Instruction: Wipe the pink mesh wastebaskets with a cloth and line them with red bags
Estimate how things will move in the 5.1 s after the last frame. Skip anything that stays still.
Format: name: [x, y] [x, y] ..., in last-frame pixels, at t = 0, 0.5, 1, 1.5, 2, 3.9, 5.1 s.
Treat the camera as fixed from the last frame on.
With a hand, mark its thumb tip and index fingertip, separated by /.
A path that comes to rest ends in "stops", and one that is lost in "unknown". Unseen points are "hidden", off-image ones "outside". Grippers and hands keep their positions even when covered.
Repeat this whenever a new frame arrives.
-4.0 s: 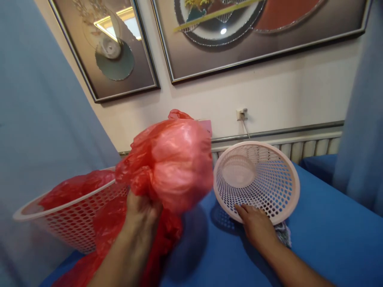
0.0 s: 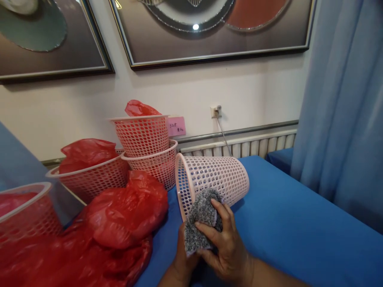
pink mesh wastebasket: hidden [209, 190] [211, 189] [215, 184] [201, 187] hidden [196, 189]
gray speckled cloth: [202, 219] [251, 182] [239, 179] [221, 202] [218, 205] [245, 182] [224, 201]
right hand: [200, 251]/[197, 225] [250, 181]/[248, 175] [240, 193]/[233, 178] [227, 223]/[215, 207] [227, 224]/[215, 209] [242, 197]/[243, 181] [228, 221]/[220, 202]

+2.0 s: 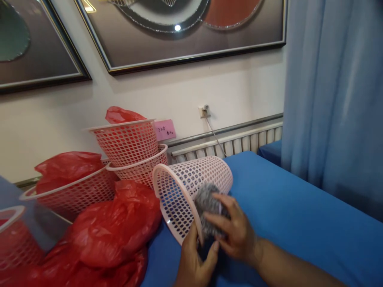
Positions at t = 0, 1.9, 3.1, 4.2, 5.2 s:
pink mesh wastebasket: [193, 191] hidden [187, 195] [207, 193] [214, 184]
gray speckled cloth: [209, 209] [235, 181] [216, 204] [229, 186] [218, 201]
right hand: [221, 227]/[207, 213] [235, 196]/[234, 180] [222, 223]/[213, 205] [229, 206]/[225, 188] [223, 218]/[214, 203]

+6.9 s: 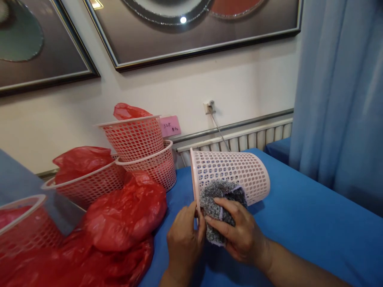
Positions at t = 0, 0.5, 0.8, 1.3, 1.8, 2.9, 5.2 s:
pink mesh wastebasket: [229, 180] [226, 180] [223, 182] [223, 181] [221, 182] [220, 178] [214, 180]
gray speckled cloth: [223, 207] [211, 220] [256, 179] [261, 178] [238, 183] [214, 215] [214, 204]
left hand: [200, 210]/[200, 201] [197, 218]/[191, 200] [202, 219]/[198, 199] [203, 220]/[198, 200] [202, 221]/[197, 200] [202, 225]/[204, 202] [200, 227]/[204, 222]
right hand: [225, 231]/[208, 216] [223, 220]/[205, 214] [253, 180]/[258, 162] [257, 177]/[260, 162] [239, 195]/[234, 175] [224, 224]/[212, 205] [222, 215]/[209, 206]

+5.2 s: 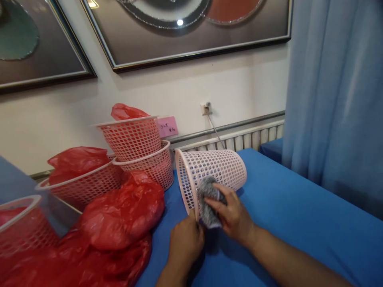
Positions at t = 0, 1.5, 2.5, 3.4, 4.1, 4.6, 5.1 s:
gray speckled cloth: [210, 201] [229, 183] [212, 207] [232, 187] [211, 209] [215, 201] [226, 189]
left hand: [197, 224]/[201, 220] [199, 220]/[202, 211] [199, 231]/[208, 226] [202, 229]/[207, 226] [201, 188]/[199, 201] [199, 216]/[203, 217] [198, 220]/[202, 224]
right hand: [218, 211]/[205, 202] [232, 193]/[225, 180] [220, 217]/[206, 209] [232, 195]/[225, 184] [220, 220]/[205, 212] [226, 211]/[213, 203] [231, 200]/[223, 189]

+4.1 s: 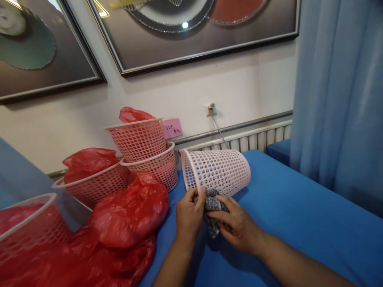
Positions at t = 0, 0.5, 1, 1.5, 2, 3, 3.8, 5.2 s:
pink mesh wastebasket: [215, 175] [221, 180] [214, 181] [217, 182] [218, 181] [218, 178] [212, 183] [211, 186]
gray speckled cloth: [215, 211] [218, 204] [229, 192] [256, 184] [250, 183] [222, 199] [245, 188] [240, 191]
left hand: [204, 190]/[203, 203] [202, 219]/[206, 219] [202, 222]/[205, 226] [202, 223]/[207, 225] [204, 224]/[208, 227] [206, 224]/[208, 224] [207, 223]/[209, 231] [215, 235]/[218, 237]
right hand: [224, 223]/[208, 214] [230, 214]/[216, 206] [234, 203]/[227, 191] [255, 178]/[253, 169] [250, 184]/[247, 173] [230, 208]/[219, 198] [245, 187]/[241, 176] [240, 196]/[234, 184]

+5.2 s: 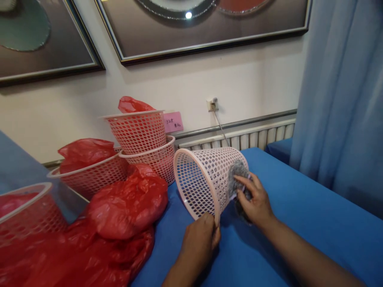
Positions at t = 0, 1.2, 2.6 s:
gray speckled cloth: [241, 186] [220, 210] [215, 222]
right hand: [240, 191]/[234, 179] [230, 226]/[215, 214] [227, 229]/[213, 218]

